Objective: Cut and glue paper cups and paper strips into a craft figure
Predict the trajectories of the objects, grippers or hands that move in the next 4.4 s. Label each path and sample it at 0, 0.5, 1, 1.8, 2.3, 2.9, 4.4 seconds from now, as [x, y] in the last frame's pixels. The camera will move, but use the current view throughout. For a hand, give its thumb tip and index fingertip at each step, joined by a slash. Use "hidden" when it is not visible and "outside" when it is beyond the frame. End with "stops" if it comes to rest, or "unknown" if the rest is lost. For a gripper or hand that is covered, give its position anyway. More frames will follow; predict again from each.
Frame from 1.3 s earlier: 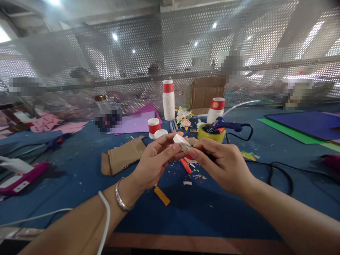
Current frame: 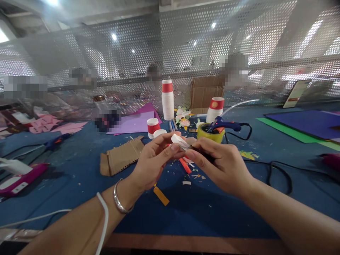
black thread snips: [201, 153] [201, 153] [201, 153] [198, 160] [200, 153] [201, 153] [196, 151]
left hand: [179, 144]/[181, 134] [181, 144]/[179, 134] [178, 147]/[177, 133] [179, 148]/[178, 134] [178, 146]/[178, 132] [180, 148]/[179, 133] [182, 151]/[175, 137]

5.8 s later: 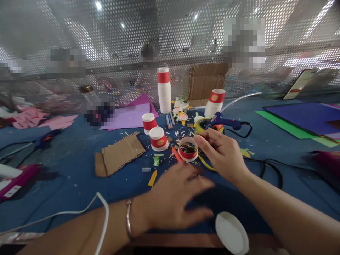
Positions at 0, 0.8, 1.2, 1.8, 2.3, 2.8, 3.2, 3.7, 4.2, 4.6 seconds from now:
black thread snips: [206, 142] [193, 155] [198, 171] [210, 185] stops
cut-off red and white cup section: [188, 149] [188, 149] [188, 149] [190, 147] [187, 119] [206, 115] [212, 112] [212, 118] [210, 127] [210, 127]
blue hot glue gun: [223, 121] [223, 121] [223, 121] [223, 121] [225, 116] [250, 93] [247, 95] [238, 97] [235, 101] [225, 111]
left hand: [209, 215]/[213, 193] [192, 208]/[189, 203] [171, 157]/[170, 159] [192, 152]/[186, 142] [193, 124]/[188, 111] [211, 118]/[201, 98] [218, 119]/[209, 102] [217, 125]/[209, 106] [201, 110]/[198, 97] [191, 121]/[192, 107]
right hand: [194, 138]/[200, 148] [183, 156]/[193, 160] [189, 172]/[198, 170] [211, 133]/[216, 131] [232, 121]/[228, 115] [261, 102]/[264, 91] [259, 103]/[259, 94] [250, 106]/[248, 96] [247, 109]/[244, 99] [235, 117]/[232, 110]

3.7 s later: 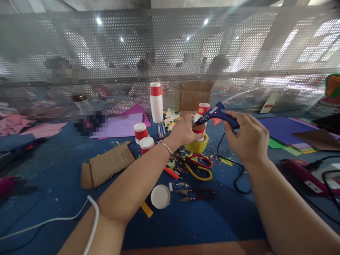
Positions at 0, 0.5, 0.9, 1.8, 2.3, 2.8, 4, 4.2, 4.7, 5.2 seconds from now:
black thread snips: [196, 194] [196, 194] [196, 194] [196, 194] [196, 194] [196, 194] [196, 194] [194, 194] [189, 192] [174, 186]
cut-off red and white cup section: [199, 130] [197, 138] stops
blue hot glue gun: [217, 113] [216, 116] [209, 124] [208, 133] [208, 132] [208, 137] stops
red and white paper cup: [147, 145] [147, 145] [147, 145] [144, 155] [145, 154] [145, 153] [142, 142] [132, 136] [142, 141] [149, 142]
left hand: [202, 137]/[196, 119] [189, 122]/[186, 110] [179, 133]/[179, 120] [148, 147]/[147, 136] [149, 147]/[152, 138] [151, 157]/[147, 138] [142, 136]/[134, 130] [134, 133]/[123, 128] [143, 136]/[137, 136] [150, 141]/[147, 135]
right hand: [227, 121]/[225, 113] [225, 123]/[223, 115] [217, 130]/[215, 123] [211, 136]/[211, 132] [212, 135]/[212, 131] [217, 128]/[215, 129] [183, 182]/[188, 185] [188, 200]/[190, 195] [186, 200]/[183, 202] [173, 187]/[173, 190]

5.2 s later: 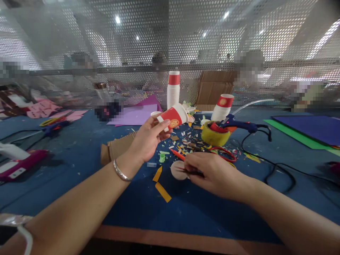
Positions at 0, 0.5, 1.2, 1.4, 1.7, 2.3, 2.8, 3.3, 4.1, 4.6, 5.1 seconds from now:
black thread snips: [193, 172] [207, 144] [211, 140] [211, 139] [216, 139] [221, 135] [218, 134] [215, 137] [220, 133] [223, 130] [234, 127]
red and white paper cup: [173, 118] [186, 123] [191, 148] [188, 153] [189, 152] [189, 141] [183, 132] [188, 134] [186, 138] [188, 134] [198, 131]
left hand: [172, 121]/[167, 116] [182, 130]/[178, 116] [195, 138]/[188, 119] [195, 136]/[193, 130] [194, 131]/[197, 128] [180, 126]/[179, 135] [189, 128]/[193, 128] [189, 135]/[180, 126] [197, 144]/[188, 127] [196, 150]/[186, 127] [192, 135]/[196, 131]
right hand: [193, 173]/[194, 175] [195, 144]/[202, 145] [195, 143]/[197, 134] [192, 146]/[195, 137] [195, 144]/[203, 144] [203, 135]/[211, 143] [203, 135]/[207, 141] [201, 140]/[208, 147] [202, 135]/[204, 136] [206, 130]/[206, 131] [214, 126]/[218, 130]

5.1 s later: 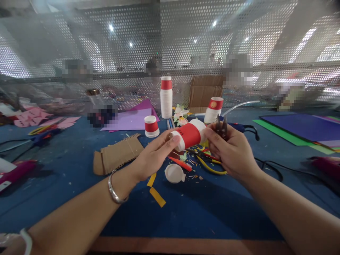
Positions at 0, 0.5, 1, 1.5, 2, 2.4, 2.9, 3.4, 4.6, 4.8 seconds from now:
black thread snips: [221, 129] [205, 137] [191, 149] [194, 151] [194, 150] [194, 150] [192, 150] [191, 150] [197, 149] [197, 149]
red and white paper cup: [189, 135] [166, 115] [181, 123] [173, 120] [181, 122] [179, 123] [178, 125] [179, 126] [188, 130] [188, 130]
left hand: [182, 138]/[187, 134] [164, 122]/[169, 124] [173, 126]/[180, 132] [169, 126]/[168, 123] [178, 134]/[170, 124] [178, 139]/[165, 127] [176, 140]/[164, 128] [180, 140]/[166, 129] [188, 147]/[178, 134] [189, 147]/[179, 135]
right hand: [203, 129]/[208, 133] [189, 140]/[193, 145] [179, 154]/[186, 164] [189, 139]/[186, 155] [189, 139]/[185, 155] [189, 140]/[184, 155] [187, 141]/[187, 158] [187, 142]/[187, 159] [191, 135]/[190, 152] [191, 135]/[191, 153]

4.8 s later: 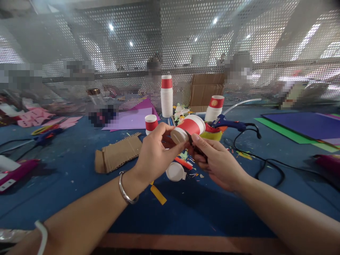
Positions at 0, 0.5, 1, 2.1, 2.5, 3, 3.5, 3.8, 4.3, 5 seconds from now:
left hand: [189, 145]/[179, 134] [189, 145]/[181, 134] [186, 145]/[181, 131] [183, 135]/[180, 128] [187, 138]/[181, 131] [187, 140]/[181, 134] [187, 141]/[182, 134] [187, 138]/[181, 129] [188, 140]/[182, 127] [186, 136]/[180, 126]
right hand: [191, 134]/[191, 151] [191, 136]/[193, 154] [191, 136]/[196, 158] [192, 138]/[199, 159] [191, 139]/[199, 158] [190, 139]/[198, 158] [190, 139]/[199, 159] [189, 137]/[197, 157] [189, 138]/[197, 158] [190, 139]/[198, 161]

